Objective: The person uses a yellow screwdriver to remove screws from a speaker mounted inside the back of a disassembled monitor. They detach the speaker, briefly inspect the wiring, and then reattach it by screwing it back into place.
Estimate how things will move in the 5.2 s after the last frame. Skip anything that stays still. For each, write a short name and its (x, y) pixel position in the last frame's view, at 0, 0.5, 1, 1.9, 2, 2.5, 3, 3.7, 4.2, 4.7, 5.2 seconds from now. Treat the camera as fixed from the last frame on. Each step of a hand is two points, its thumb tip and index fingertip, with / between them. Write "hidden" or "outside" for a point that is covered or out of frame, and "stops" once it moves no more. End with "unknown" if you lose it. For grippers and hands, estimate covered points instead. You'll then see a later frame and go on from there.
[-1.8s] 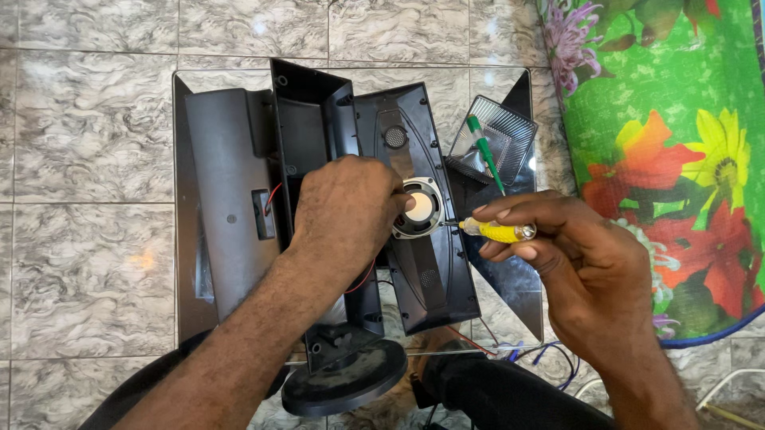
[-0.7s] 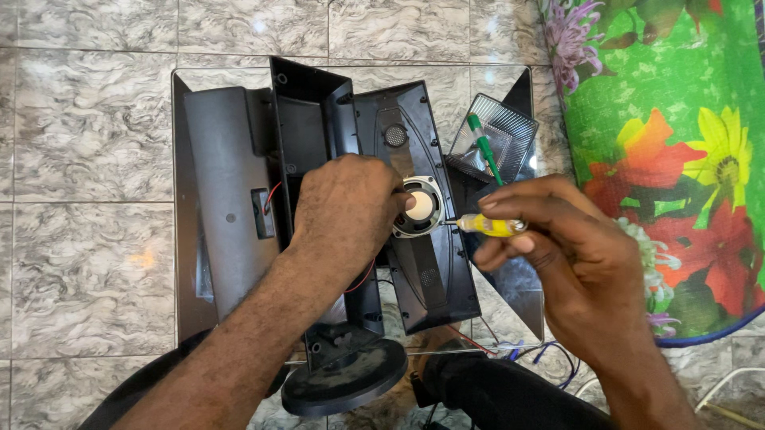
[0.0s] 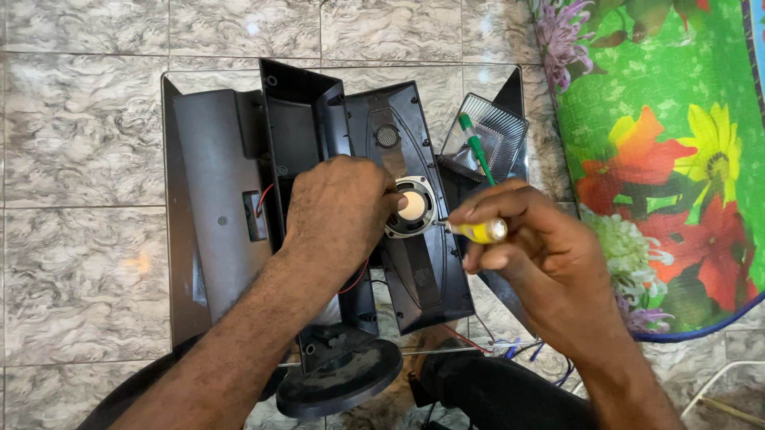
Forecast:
yellow screwdriver: (476, 231) (478, 224) (475, 226) (475, 217) (478, 212) (478, 217) (506, 209) (454, 230) (444, 227) (446, 229) (562, 168)
right hand: (479, 244)/(468, 221) (486, 236)/(495, 201) (485, 236)/(488, 210) (496, 217)/(476, 202) (506, 218)/(477, 192) (481, 238)/(486, 191) (517, 211)/(521, 184) (432, 225)/(445, 219) (432, 231)/(440, 221) (432, 226)/(441, 217) (520, 156)/(530, 151)

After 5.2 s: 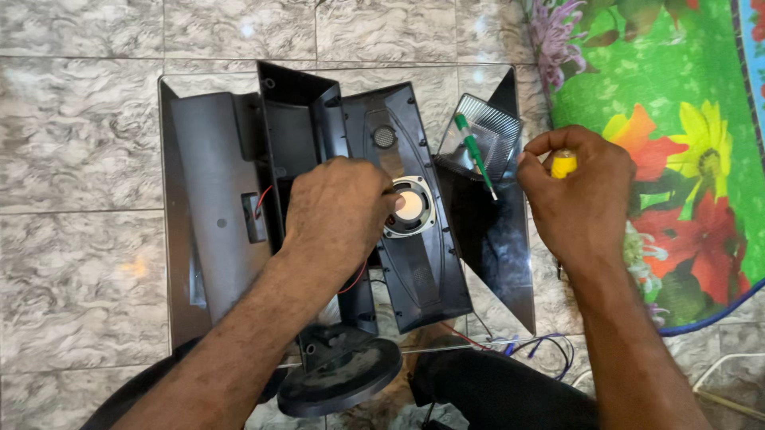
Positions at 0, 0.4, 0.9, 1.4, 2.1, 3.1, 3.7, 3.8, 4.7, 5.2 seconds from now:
yellow screwdriver: (563, 167) (554, 163) (518, 210) (569, 219) (489, 165) (484, 161) (464, 158) (457, 160) (457, 158) (462, 154)
right hand: (521, 156)/(531, 150) (521, 158)/(529, 157) (488, 218)/(501, 214) (565, 189)/(569, 190) (499, 160)/(493, 151) (484, 151)/(481, 145) (484, 159)/(478, 140) (481, 168)/(470, 146) (487, 149)/(470, 145) (487, 151)/(472, 136)

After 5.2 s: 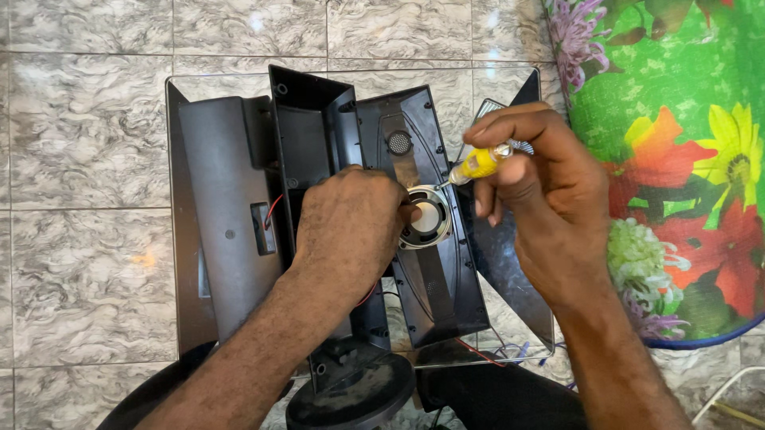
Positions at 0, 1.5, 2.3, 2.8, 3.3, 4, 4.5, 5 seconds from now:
yellow screwdriver: (475, 165) (478, 161) (530, 200) (464, 209) hidden hidden hidden hidden
right hand: (501, 162)/(485, 144) (494, 159)/(486, 132) (543, 148)/(538, 142) (444, 199)/(435, 177) (441, 190)/(442, 186) (441, 193)/(444, 188) (441, 187)/(439, 183) (444, 188)/(438, 184)

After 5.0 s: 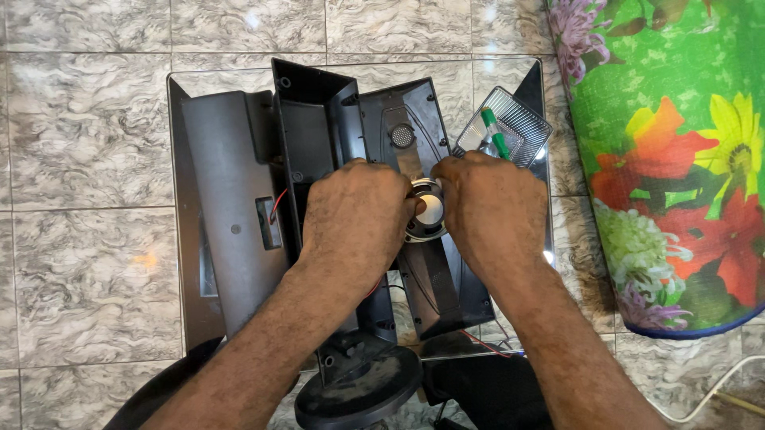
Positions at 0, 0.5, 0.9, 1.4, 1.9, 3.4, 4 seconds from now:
yellow screwdriver: hidden hidden (604, 178) (541, 218) (572, 250) (463, 247) (457, 250)
left hand: (418, 216)/(387, 211) (420, 215)/(390, 212) (418, 218)/(384, 212) (420, 213)/(387, 208) (428, 215)/(402, 208) (495, 411)/(442, 312) (489, 413)/(442, 330)
right hand: (446, 181)/(439, 177) (444, 182)/(445, 178) (559, 156)/(559, 146) (507, 217)/(516, 208) (551, 196)/(551, 193) (462, 251)/(463, 230) (450, 255)/(450, 230)

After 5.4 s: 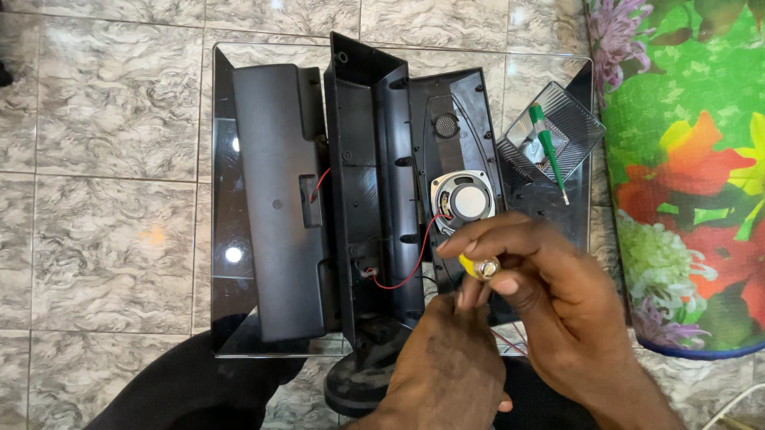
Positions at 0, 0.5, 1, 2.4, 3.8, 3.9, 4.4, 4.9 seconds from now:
yellow screwdriver: (476, 263) (485, 264) (488, 255) (500, 237) (493, 241) (495, 242) (574, 250) (563, 243)
left hand: (500, 416)/(444, 363) (499, 413)/(442, 354) (499, 415)/(445, 354) (502, 415)/(455, 339) (495, 412)/(458, 331) (499, 412)/(460, 331) (498, 410)/(459, 329) (497, 412)/(449, 350)
right hand: (492, 279)/(477, 245) (496, 279)/(477, 255) (483, 281)/(495, 234) (511, 257)/(495, 199) (501, 263)/(498, 213) (505, 258)/(496, 221) (529, 242)/(529, 229) (457, 243)/(440, 221)

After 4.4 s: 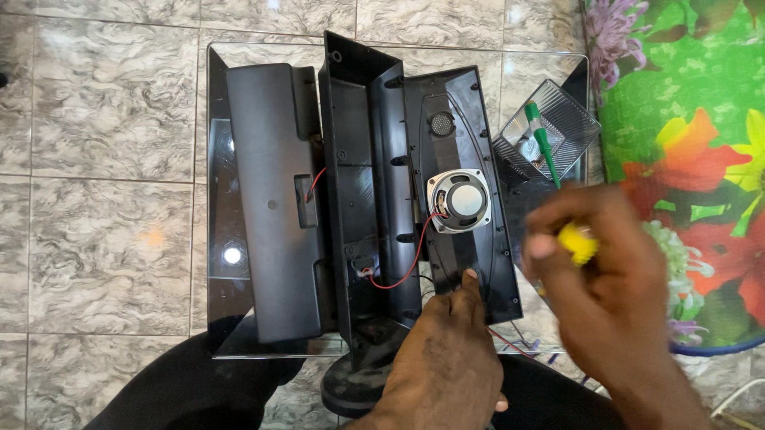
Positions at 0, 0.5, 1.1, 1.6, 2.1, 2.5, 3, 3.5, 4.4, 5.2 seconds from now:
yellow screwdriver: (571, 247) (560, 240) (549, 233) (587, 206) (590, 204) (676, 254) (599, 177) (522, 160) (491, 157) (454, 160)
left hand: (496, 408)/(457, 326) (495, 409)/(447, 348) (498, 397)/(458, 322) (495, 400)/(458, 320) (484, 385)/(456, 332) (494, 398)/(458, 332) (492, 395)/(463, 325) (480, 371)/(472, 320) (486, 369)/(474, 327) (489, 366)/(478, 320)
right hand: (526, 239)/(527, 226) (455, 241)/(437, 219) (507, 212)/(513, 199) (545, 203)/(557, 195) (554, 200)/(563, 193) (680, 166)/(668, 178) (614, 165)/(626, 153) (524, 144)/(532, 145) (478, 147)/(489, 140) (440, 174)/(435, 130)

